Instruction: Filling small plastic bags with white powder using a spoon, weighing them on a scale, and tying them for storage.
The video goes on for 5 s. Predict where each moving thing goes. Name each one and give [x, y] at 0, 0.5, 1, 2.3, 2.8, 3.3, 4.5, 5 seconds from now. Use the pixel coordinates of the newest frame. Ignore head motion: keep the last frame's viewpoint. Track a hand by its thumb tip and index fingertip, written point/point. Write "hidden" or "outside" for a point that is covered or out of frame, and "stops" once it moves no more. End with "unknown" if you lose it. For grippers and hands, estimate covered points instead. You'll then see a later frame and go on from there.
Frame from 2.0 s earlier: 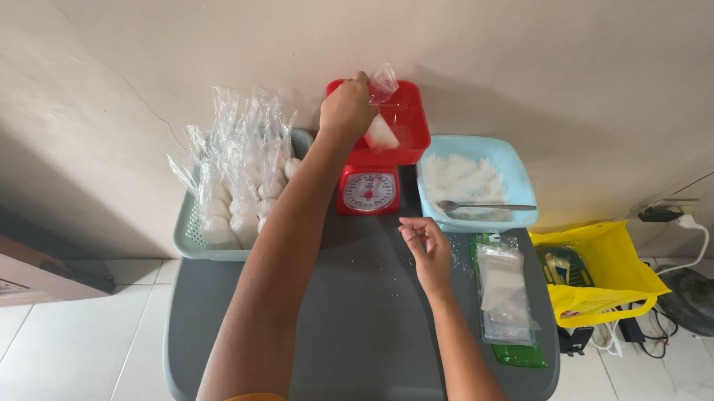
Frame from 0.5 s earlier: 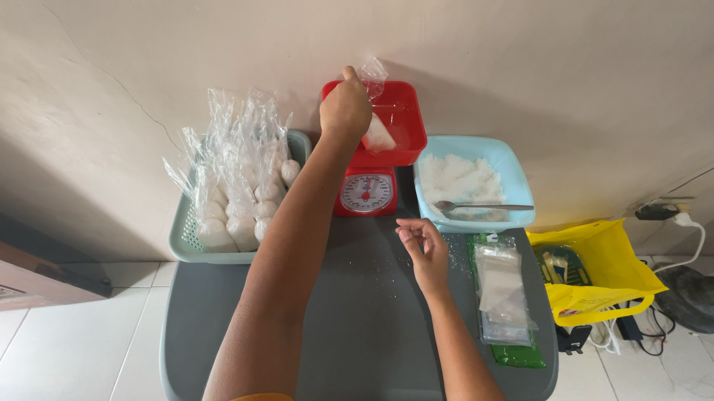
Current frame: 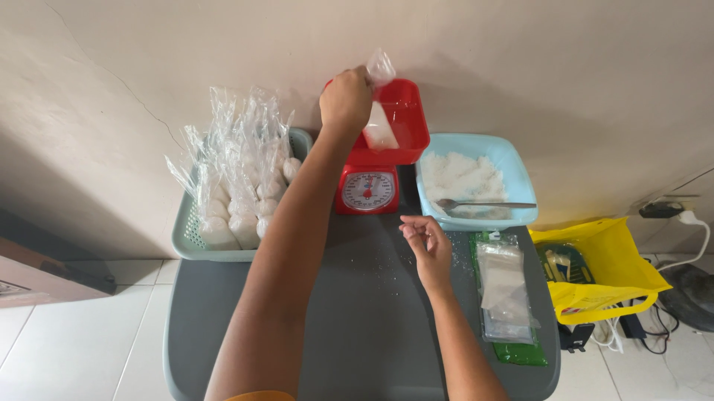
small clear plastic bag of white powder: [378, 120] [366, 84] [355, 225] [347, 244] [350, 245] [349, 245] [355, 247] [355, 247]
left hand: [361, 86]/[365, 92] [373, 24]/[370, 19] [360, 196]/[348, 191] [333, 226]/[340, 228] [336, 226]/[341, 231] [335, 228]/[342, 230] [337, 231]/[347, 231] [336, 232]/[349, 232]
right hand: [408, 228]/[402, 222] [405, 231]/[400, 225] [402, 265]/[402, 252] [361, 275]/[362, 243] [370, 260]/[371, 229] [379, 244]/[390, 221] [440, 260]/[425, 244] [420, 278]/[422, 247]

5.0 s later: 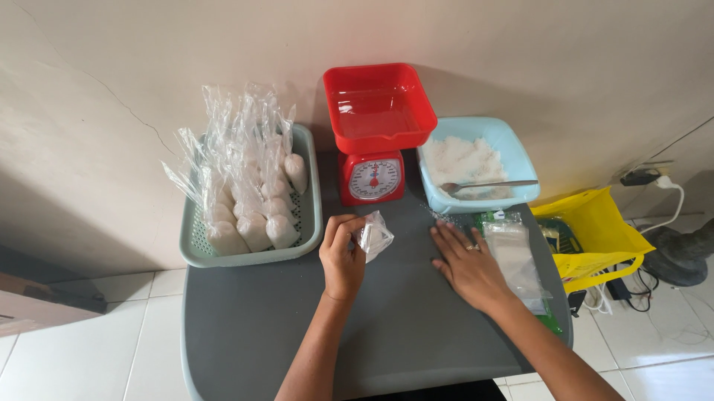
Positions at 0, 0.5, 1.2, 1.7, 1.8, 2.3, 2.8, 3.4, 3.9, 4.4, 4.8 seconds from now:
small clear plastic bag of white powder: [374, 237] [379, 238] [393, 240] [396, 247] [396, 249] [396, 249] [390, 250] [398, 251] [391, 246] [393, 251] [389, 246]
left hand: [352, 224]/[367, 222] [360, 224]/[372, 221] [400, 213]/[387, 207] [396, 215]/[390, 210] [397, 224]/[389, 216] [386, 225]/[382, 214] [392, 234]/[381, 226] [400, 236]/[404, 229] [380, 239]/[389, 236] [385, 236]/[395, 226] [403, 267]/[373, 217]
right hand: [433, 262]/[432, 231] [458, 237]/[445, 203] [407, 203]/[405, 192] [407, 217]/[402, 199] [410, 213]/[403, 199] [399, 229]/[400, 206] [401, 222]/[400, 206] [408, 226]/[403, 209] [398, 228]/[395, 210] stops

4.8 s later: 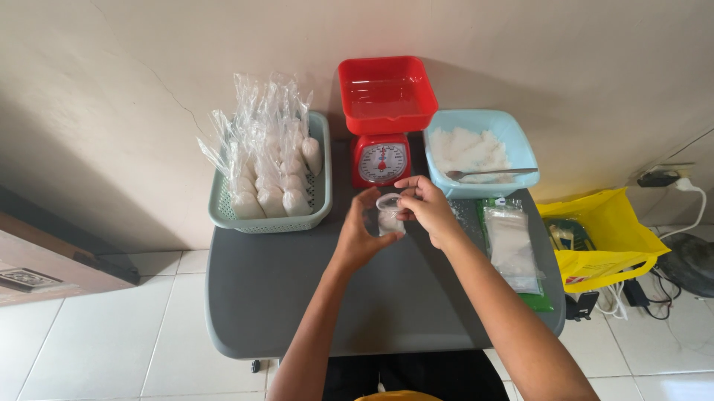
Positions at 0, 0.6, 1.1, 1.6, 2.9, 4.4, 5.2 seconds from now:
small clear plastic bag of white powder: [389, 218] [387, 218] [402, 233] [374, 223] [381, 221] stops
long metal spoon: [490, 172] [490, 172] [490, 172] [490, 172] [481, 177] [488, 154] [474, 160]
left hand: [400, 237]/[376, 191] [394, 207]/[379, 191] [405, 240]/[406, 230] [397, 234]/[395, 224] [402, 230]/[407, 224] stops
right hand: [399, 203]/[397, 187] [393, 208]/[392, 185] [414, 236]/[413, 226] [404, 231]/[404, 215] [502, 173]/[508, 174] [507, 142]/[499, 148] [499, 153]/[484, 153]

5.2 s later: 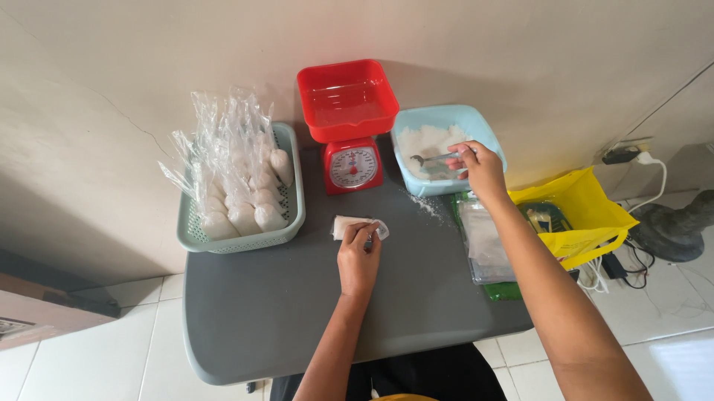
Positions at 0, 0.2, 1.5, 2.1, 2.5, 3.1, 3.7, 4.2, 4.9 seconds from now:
long metal spoon: [441, 157] [440, 159] [453, 156] [446, 202] [429, 222] [369, 220] [442, 161] [460, 163] [448, 172]
left hand: [372, 234]/[376, 226] [372, 234]/[376, 226] [374, 234]/[377, 226] [378, 238]/[380, 223] [380, 238]/[381, 220] [362, 225]/[360, 205] [337, 213]/[341, 196] [362, 225]/[338, 194] [374, 252]/[349, 203]
right hand: [463, 149]/[449, 149] [460, 149]/[447, 150] [495, 148]/[479, 150] [499, 189]/[480, 193] [471, 207]/[454, 213] [376, 223]/[376, 219] [483, 145]/[466, 154] [490, 151]/[476, 158] [474, 164]/[462, 168]

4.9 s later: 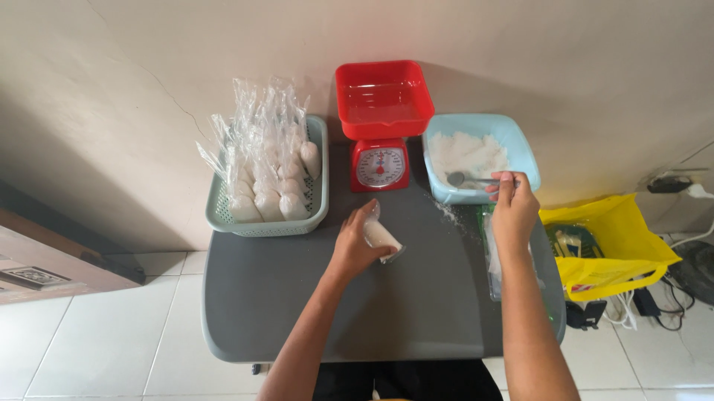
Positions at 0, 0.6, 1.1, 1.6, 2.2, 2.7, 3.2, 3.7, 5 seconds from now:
small clear plastic bag of white powder: [379, 235] [389, 238] [377, 71] [388, 96] [385, 101] [384, 100] [382, 99] [393, 56] [382, 212]
long metal spoon: [480, 180] [473, 181] [471, 178] [473, 178] [472, 178] [473, 179] [471, 178] [458, 180] [449, 178]
left hand: [395, 252]/[375, 201] [397, 253]/[396, 213] [388, 80]/[379, 12] [395, 103]/[400, 54] [385, 88]/[388, 59] [375, 84]/[377, 64] [361, 68]/[373, 64] [383, 7]/[387, 13] [413, 225]/[400, 212]
right hand: [508, 175]/[494, 178] [494, 180]/[482, 182] [493, 180]/[481, 183] [494, 182]/[482, 181] [493, 182]/[480, 181] [493, 181]/[481, 182] [483, 183]/[479, 177] [463, 191]/[454, 180] [372, 242]/[380, 221]

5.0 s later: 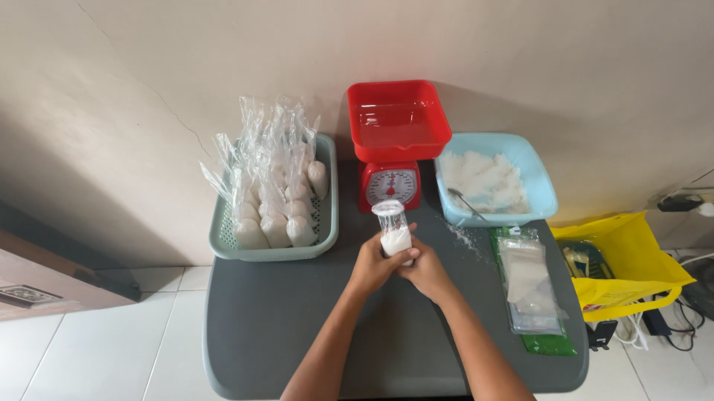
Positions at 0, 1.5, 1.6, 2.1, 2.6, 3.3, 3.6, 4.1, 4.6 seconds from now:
right hand: [383, 266]/[390, 244] [391, 238]/[380, 202] [394, 229]/[386, 222] [428, 180]/[431, 137] [400, 208]/[395, 167] [417, 199]/[425, 172] [423, 193]/[435, 192] [420, 247]/[429, 197] [386, 271]/[422, 211]

